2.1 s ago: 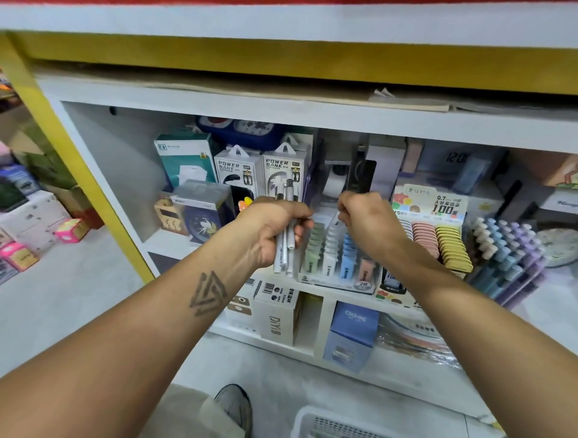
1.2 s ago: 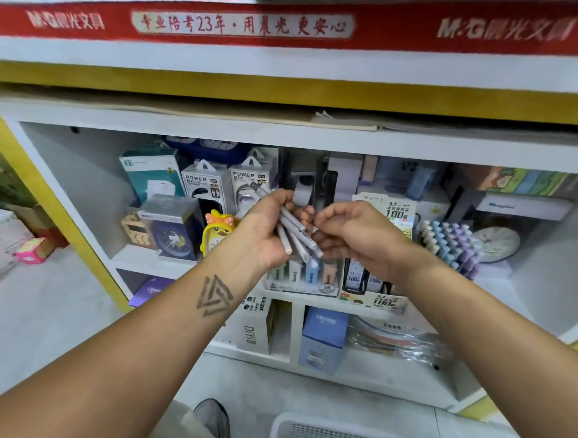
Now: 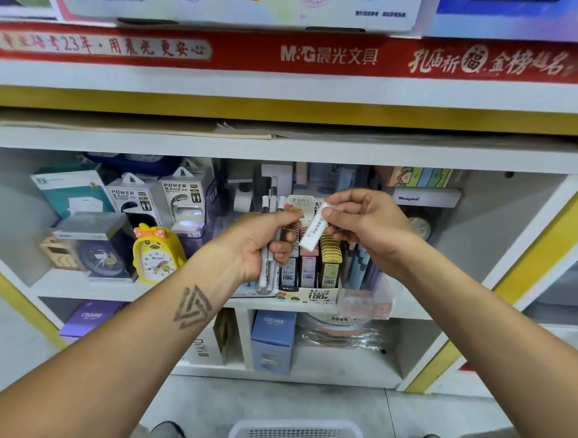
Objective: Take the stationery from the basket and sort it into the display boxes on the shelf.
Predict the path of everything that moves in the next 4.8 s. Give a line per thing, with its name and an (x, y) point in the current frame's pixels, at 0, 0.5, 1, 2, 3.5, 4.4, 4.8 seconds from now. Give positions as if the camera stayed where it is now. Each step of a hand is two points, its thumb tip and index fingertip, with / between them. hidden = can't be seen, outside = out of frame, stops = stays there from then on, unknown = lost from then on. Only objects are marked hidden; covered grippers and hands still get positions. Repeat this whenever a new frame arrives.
bunch of white pens: (268, 244) (258, 244) (209, 245) (172, 249) (286, 268) (301, 264) (302, 264)
white eraser: (315, 227) (300, 226) (256, 221) (234, 232) hidden hidden hidden
slim pastel pen: hidden hidden hidden hidden (295, 245) (355, 255) (350, 268)
left hand: (306, 214)/(305, 223) (293, 228)/(295, 239) (237, 226)/(238, 229) (194, 231)/(192, 231) (317, 260)/(331, 260) (322, 252)/(332, 252) (328, 252)/(336, 252)
right hand: (325, 215)/(324, 206) (320, 225)/(313, 214) (276, 211)/(273, 205) (239, 226)/(236, 227) (299, 217)/(296, 217) (353, 239)/(356, 230) (348, 253)/(353, 251)

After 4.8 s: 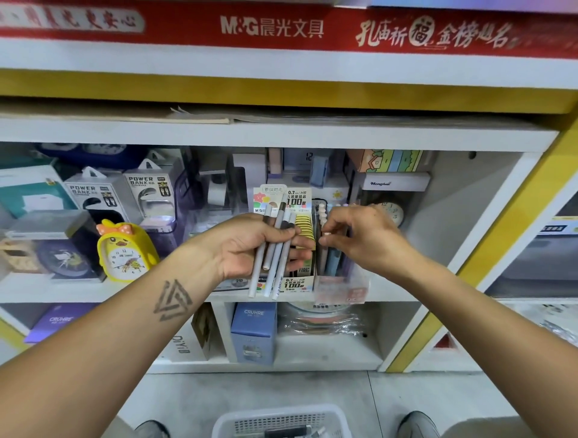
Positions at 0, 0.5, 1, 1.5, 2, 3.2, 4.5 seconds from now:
bunch of white pens: (273, 253) (293, 266) (274, 260) (289, 261) (303, 267) (297, 267) (321, 247)
slim pastel pen: hidden (297, 254) (354, 240) (345, 254) hidden hidden hidden
slim pastel pen: hidden hidden hidden hidden (286, 265) (344, 254) hidden
left hand: (299, 240)/(307, 239) (319, 257)/(333, 257) (300, 249)/(307, 248) (311, 249)/(317, 246) (329, 258)/(342, 255) (316, 252)/(318, 247) (329, 226)/(345, 231)
right hand: (320, 240)/(324, 238) (322, 201)/(320, 200) (366, 195)/(367, 191) (343, 233)/(348, 227) (332, 209)/(327, 207) (341, 239)/(341, 232) (378, 220)/(371, 217)

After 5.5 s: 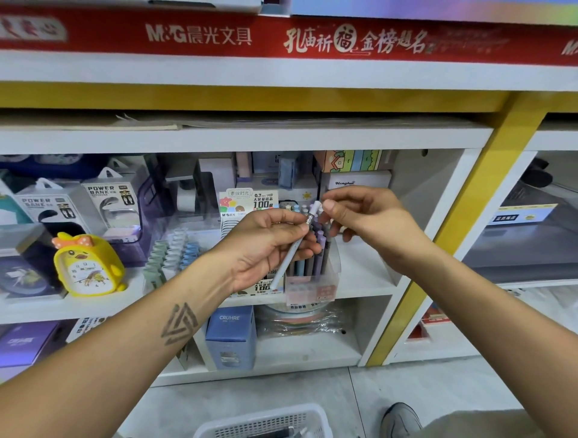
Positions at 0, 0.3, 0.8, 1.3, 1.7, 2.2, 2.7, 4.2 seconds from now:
bunch of white pens: (294, 247) (301, 236) (334, 249) (329, 255) hidden hidden hidden hidden
left hand: (305, 232)/(309, 225) (315, 227)/(316, 221) (301, 247)/(318, 217) (299, 257)/(317, 220) (305, 261)/(312, 215) (245, 323)/(253, 311) outside outside
right hand: (328, 207)/(324, 203) (338, 201)/(334, 195) (340, 225)/(334, 225) (333, 241)/(331, 234) (319, 232)/(321, 208) (283, 311)/(277, 311) outside outside

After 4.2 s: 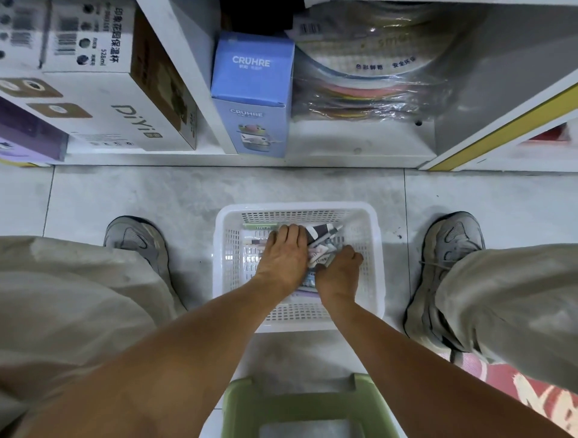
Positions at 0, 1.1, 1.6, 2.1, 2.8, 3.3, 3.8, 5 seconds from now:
bunch of pens and erasers: (321, 244) (318, 256) (309, 245) (289, 246) hidden hidden hidden hidden
green eraser: hidden (325, 282) (320, 273) (319, 238) outside hidden outside hidden
left hand: (302, 257)/(300, 229) (314, 268)/(304, 252) (309, 262)/(303, 243) (305, 255)/(304, 242) unknown
right hand: (326, 267)/(341, 251) (318, 277)/(315, 260) (310, 264)/(307, 253) (320, 240)/(318, 248) unknown

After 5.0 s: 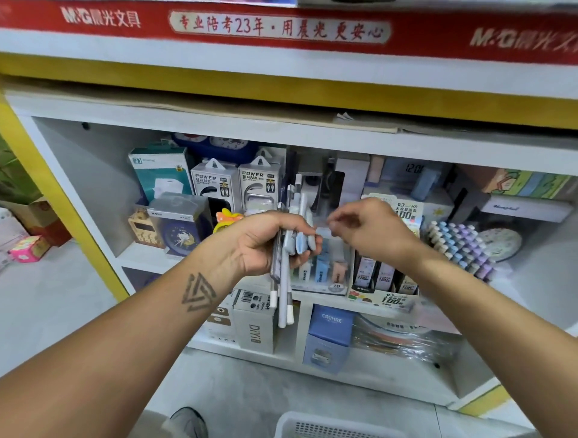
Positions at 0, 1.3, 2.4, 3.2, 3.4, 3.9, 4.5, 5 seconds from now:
bunch of pens and erasers: (287, 251) (260, 232) (261, 238) (302, 242) (298, 240) (293, 241) (275, 234) (277, 243)
white eraser: (311, 235) (326, 218) (309, 223) hidden hidden hidden hidden hidden
blue eraser: (301, 242) (273, 222) (274, 228) (323, 226) (341, 215) (335, 231) (324, 224) (332, 224)
left hand: (313, 239)/(318, 239) (280, 223)/(282, 219) (282, 224)/(281, 219) (328, 224)/(332, 227) (323, 225)/(328, 229) (313, 230)/(310, 224) (296, 222)/(292, 219) (296, 232)/(294, 226)
right hand: (333, 225)/(329, 230) (337, 213)/(338, 209) (322, 220)/(307, 220) (335, 231)/(330, 223) (354, 217)/(356, 206) (330, 224)/(333, 229) (324, 206)/(323, 204) (340, 217)/(330, 210)

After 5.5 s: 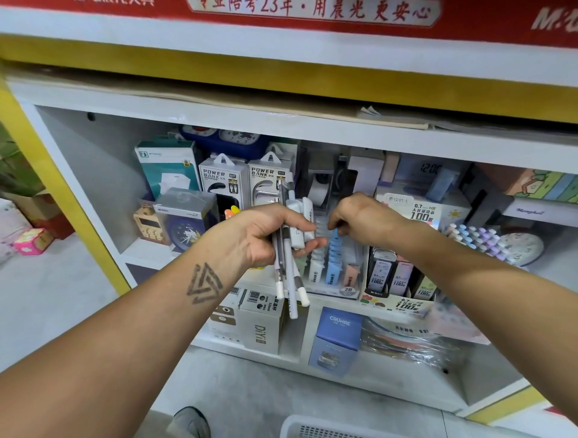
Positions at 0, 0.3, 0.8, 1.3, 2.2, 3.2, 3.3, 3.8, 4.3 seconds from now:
bunch of pens and erasers: (289, 248) (289, 247) (298, 247) (282, 242) (269, 240) (274, 243) (274, 244) (272, 245) (292, 254)
white eraser: (308, 217) (312, 218) (333, 210) (322, 217) (325, 208) (323, 215) (323, 217) (320, 220) hidden
left hand: (314, 238)/(314, 227) (313, 238)/(316, 228) (323, 230)/(329, 228) (304, 229)/(305, 227) (286, 222)/(287, 216) (291, 227)/(292, 224) (290, 227)/(292, 224) (290, 227)/(291, 225) (319, 240)/(326, 237)
right hand: (345, 230)/(331, 227) (346, 234)/(331, 232) (331, 208)/(329, 215) (330, 226)/(322, 206) (340, 195)/(332, 193) (336, 211)/(325, 208) (336, 212)/(324, 211) (331, 216)/(314, 211) (313, 217)/(313, 216)

